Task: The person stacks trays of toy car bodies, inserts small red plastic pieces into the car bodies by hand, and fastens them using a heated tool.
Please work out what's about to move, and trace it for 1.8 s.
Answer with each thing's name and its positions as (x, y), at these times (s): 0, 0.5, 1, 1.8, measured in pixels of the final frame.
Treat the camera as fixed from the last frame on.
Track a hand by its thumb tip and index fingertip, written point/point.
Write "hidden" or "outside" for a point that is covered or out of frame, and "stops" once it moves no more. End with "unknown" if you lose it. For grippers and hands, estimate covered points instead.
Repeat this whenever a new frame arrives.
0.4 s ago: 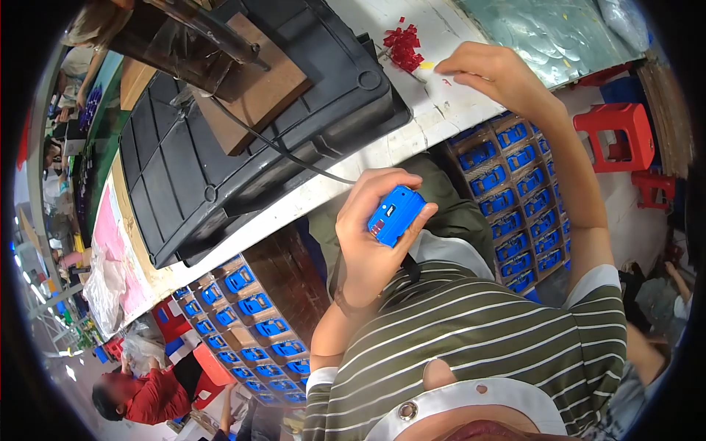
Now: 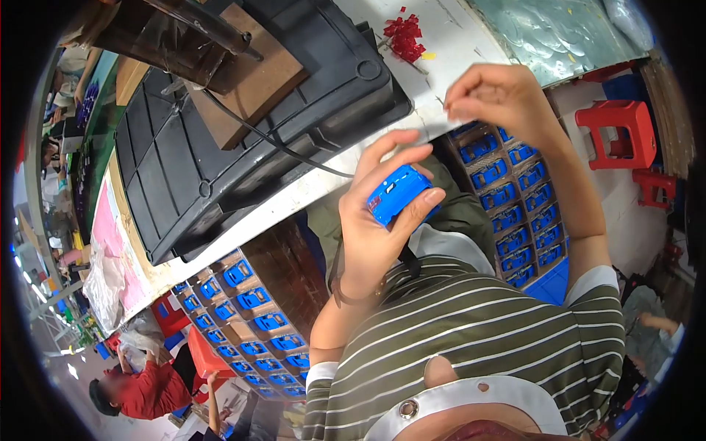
blue toy car body: (398, 195) (392, 203) (398, 207) (400, 217)
small red plastic piece: hidden (434, 174) (434, 192) (457, 92)
left hand: (443, 198)/(429, 154) (439, 204)/(422, 173) (433, 199)/(419, 173) (442, 215)/(428, 187)
right hand: (460, 103)/(457, 99) (447, 178)/(442, 166) (447, 196)/(439, 181) (467, 104)/(459, 91)

